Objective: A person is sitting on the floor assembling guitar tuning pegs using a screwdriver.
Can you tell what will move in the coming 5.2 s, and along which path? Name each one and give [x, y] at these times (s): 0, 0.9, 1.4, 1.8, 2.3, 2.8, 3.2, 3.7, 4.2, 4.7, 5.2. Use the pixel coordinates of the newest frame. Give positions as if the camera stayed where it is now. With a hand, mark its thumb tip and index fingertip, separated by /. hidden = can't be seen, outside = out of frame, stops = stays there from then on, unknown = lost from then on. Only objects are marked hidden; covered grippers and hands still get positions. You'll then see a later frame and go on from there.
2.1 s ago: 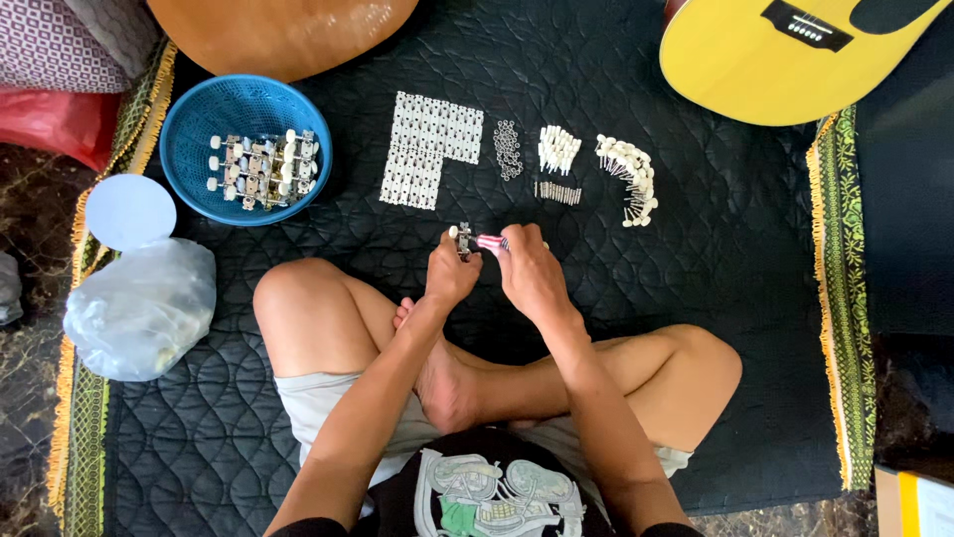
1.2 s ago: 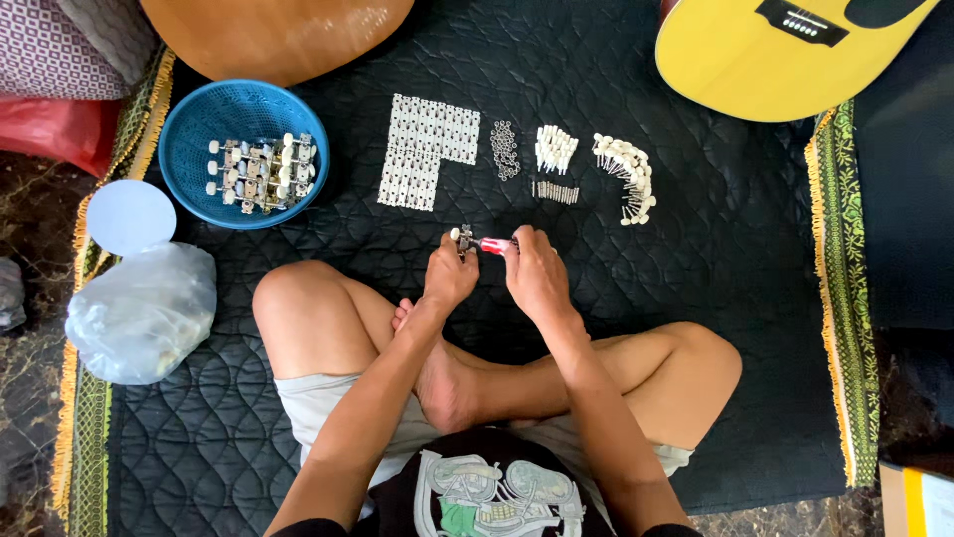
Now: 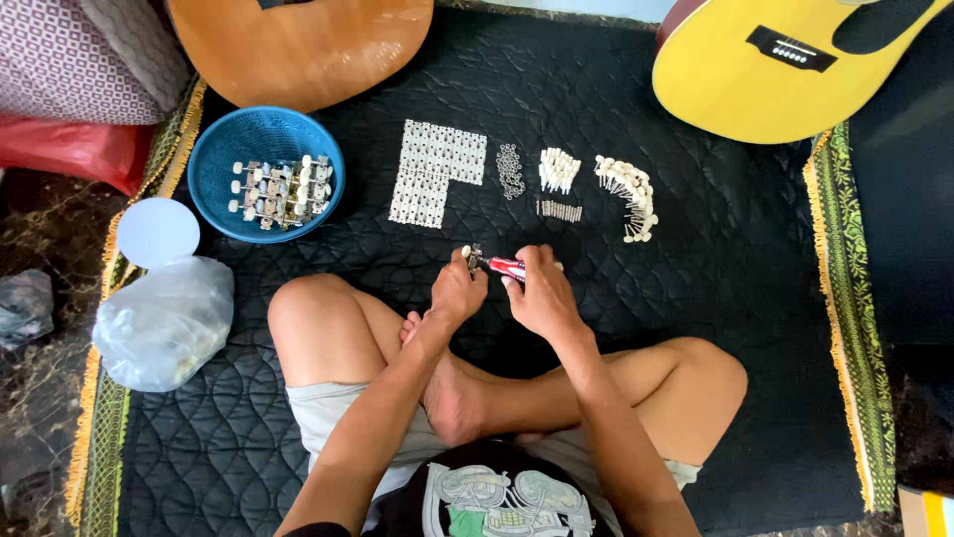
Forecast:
red patterned screwdriver: [505, 267] [503, 263] [502, 266] [497, 267] [507, 300] [507, 304] [506, 302] stops
assembled tuning peg with cream knob: [473, 257] [472, 257] [474, 256] [465, 250] [471, 252] [479, 260] [400, 219] [260, 175] stops
left hand: [479, 271]/[466, 258] [480, 270]/[467, 256] [480, 270]/[468, 256] [474, 257]/[467, 251] [476, 248]/[485, 265] [490, 263]/[485, 259] [401, 233]/[400, 208] [262, 183]/[254, 178] [267, 193]/[266, 189] [266, 192]/[267, 191] [274, 190]/[245, 189]
right hand: [507, 282]/[518, 262] [506, 272]/[514, 260] [502, 279]/[511, 266] [508, 267]/[511, 275] [504, 318]/[518, 309] [502, 321]/[515, 306] stops

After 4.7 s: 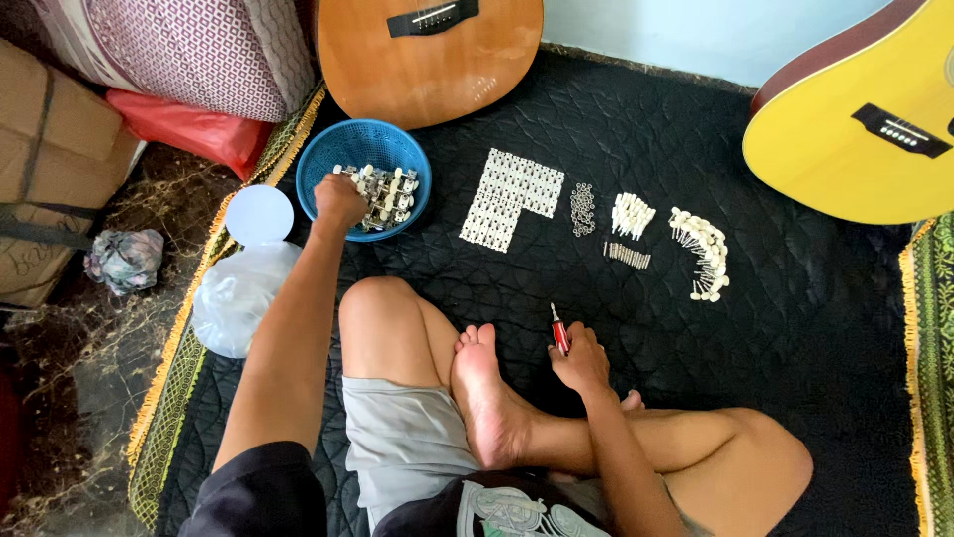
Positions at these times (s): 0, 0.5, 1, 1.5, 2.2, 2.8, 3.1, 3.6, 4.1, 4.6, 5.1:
assembled tuning peg with cream knob: [353, 182] [349, 182] [349, 180] [351, 185] [355, 181] [341, 205] stops
silver tuner base plate: [507, 236] [507, 236] [507, 236] [507, 236] [507, 236] [507, 236] [507, 236] [510, 235] [507, 267] [500, 282] [554, 317]
left hand: [355, 196]/[356, 196] [363, 196]/[338, 191] [354, 197]/[337, 189] [363, 203]/[341, 192] [357, 196]/[344, 188] [530, 274]/[525, 257] [506, 262]/[505, 239] [513, 273]/[509, 260] [511, 285]/[496, 279] [504, 295]/[494, 287] [552, 330]/[559, 328]
right hand: [550, 351]/[566, 341] [550, 350]/[567, 339] [549, 348]/[566, 338] [550, 348]/[566, 339] [549, 349]/[566, 339] [550, 348]/[566, 340] [549, 346]/[566, 338] [549, 347]/[565, 339] [553, 346]/[569, 336] [613, 320]/[625, 324] [680, 311]/[706, 295]

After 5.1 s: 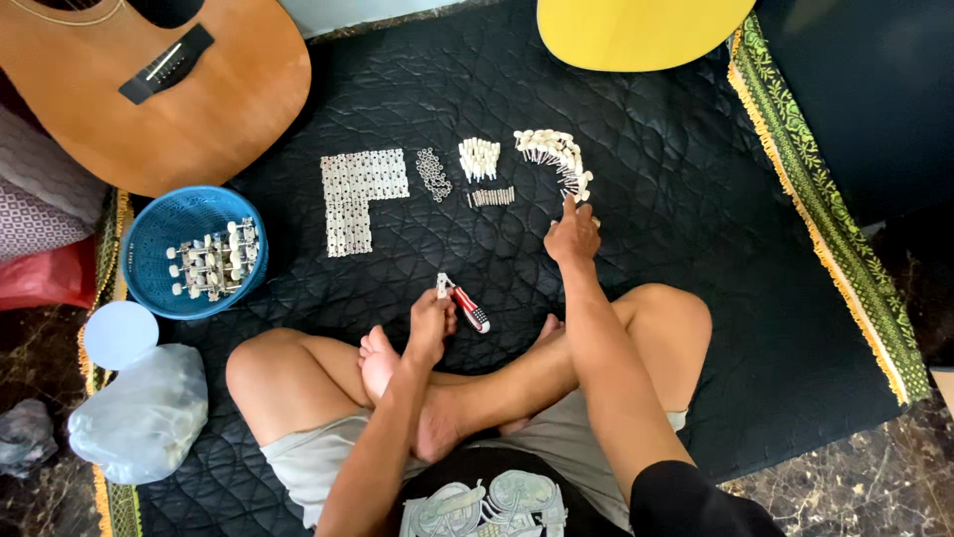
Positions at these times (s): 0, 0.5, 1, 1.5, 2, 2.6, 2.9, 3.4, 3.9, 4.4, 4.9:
cream tuner knob with worm shaft: [575, 198] [556, 218] [450, 287] [453, 284] [452, 282] [449, 285] stops
left hand: [448, 299]/[454, 293] [446, 287]/[455, 283] [443, 291]/[454, 290] [442, 287]/[453, 299] [442, 288]/[451, 302] [442, 290]/[452, 302] [436, 296]/[448, 308] [430, 289]/[449, 304] stops
right hand: [555, 223]/[571, 197] [551, 220]/[559, 220] [451, 290]/[442, 285] [456, 283]/[451, 274] [452, 283]/[448, 277] [449, 285]/[444, 281] [451, 290]/[442, 287] [447, 296]/[439, 295] [458, 300]/[450, 299] [447, 295]/[447, 293] [448, 301]/[443, 290]

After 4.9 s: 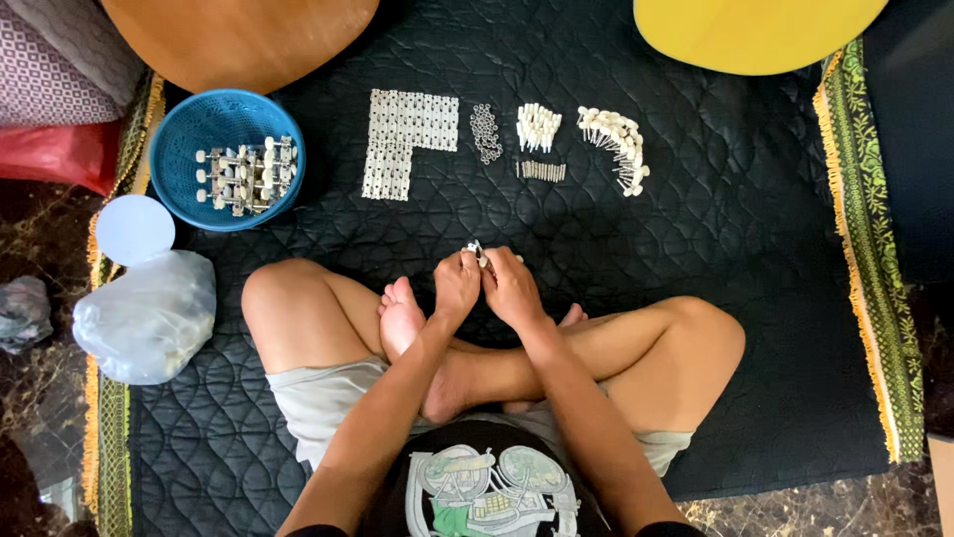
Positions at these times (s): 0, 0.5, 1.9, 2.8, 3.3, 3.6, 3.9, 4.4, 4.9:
silver tuner base plate: [473, 251] [475, 252] [475, 251] [465, 240] [462, 234] [465, 235] [464, 233] [474, 240] [481, 241]
cream tuner knob with worm shaft: [481, 258] [483, 257] [484, 258] [477, 242] [473, 236] [477, 232] [477, 231] [488, 241] [491, 244]
metal string post: [517, 169] [517, 169] [517, 169] [517, 169] [517, 168] [506, 179] [501, 197] [508, 218] [491, 254]
left hand: [463, 250]/[475, 268] [470, 252]/[480, 270] [465, 251]/[480, 268] [469, 235]/[479, 241] [464, 230]/[475, 241] [471, 247]/[479, 239] [472, 244]/[480, 235] [476, 247]/[482, 245] [477, 250]/[485, 244]
right hand: [483, 268]/[481, 256] [490, 261]/[486, 264] [481, 262]/[482, 268] [489, 185]/[490, 177] [509, 179]/[514, 161] [508, 183]/[510, 179] [502, 201]/[504, 192] [515, 218]/[512, 196] [494, 240]/[492, 232]

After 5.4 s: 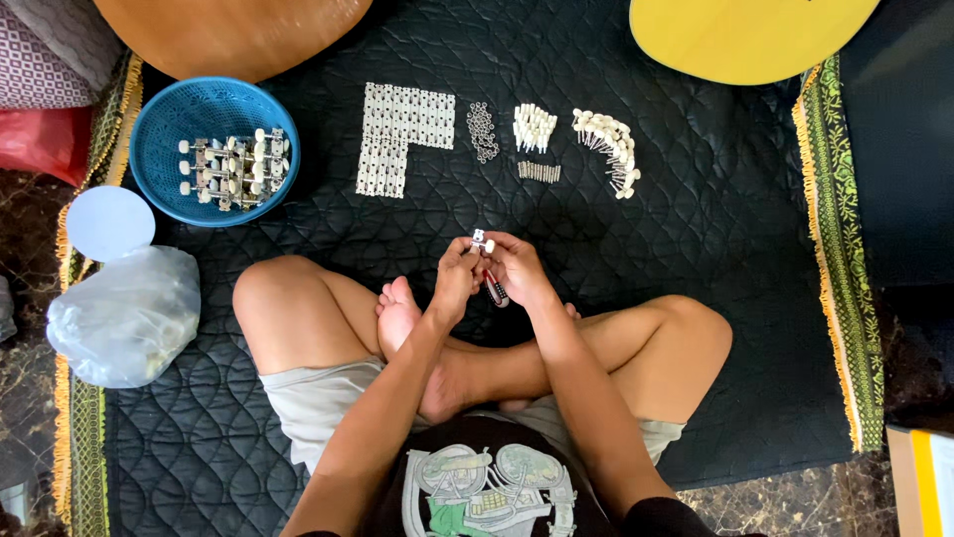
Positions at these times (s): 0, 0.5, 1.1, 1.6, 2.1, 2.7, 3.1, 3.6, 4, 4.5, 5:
silver tuner base plate: [477, 242] [478, 245] [477, 247] [475, 245] [468, 243] [467, 242] [464, 240] [452, 235] [452, 233] [454, 233] [468, 242]
cream tuner knob with worm shaft: [487, 246] [489, 247] [490, 249] [488, 248] [483, 243] [480, 242] [477, 240] [464, 233] [464, 231] [467, 231] [480, 241]
small metal gear: hidden hidden hidden hidden hidden hidden hidden [484, 163] [478, 158] [470, 184] [476, 242]
left hand: [474, 249]/[482, 247] [481, 253]/[485, 250] [485, 255]/[487, 251] [477, 253]/[488, 251] [471, 250]/[483, 248] [466, 248]/[475, 240] [464, 247]/[473, 238] [455, 243]/[462, 233] [452, 238]/[458, 226] [452, 240]/[456, 225] [465, 248]/[465, 232]
right hand: [482, 246]/[480, 235] [478, 249]/[478, 237] [475, 257]/[474, 242] [477, 251]/[474, 240] [475, 249]/[470, 231] [481, 247]/[476, 238] [486, 246]/[488, 238] [485, 170]/[487, 160] [477, 159]/[485, 162] [467, 183]/[472, 184] [478, 238]/[478, 236]

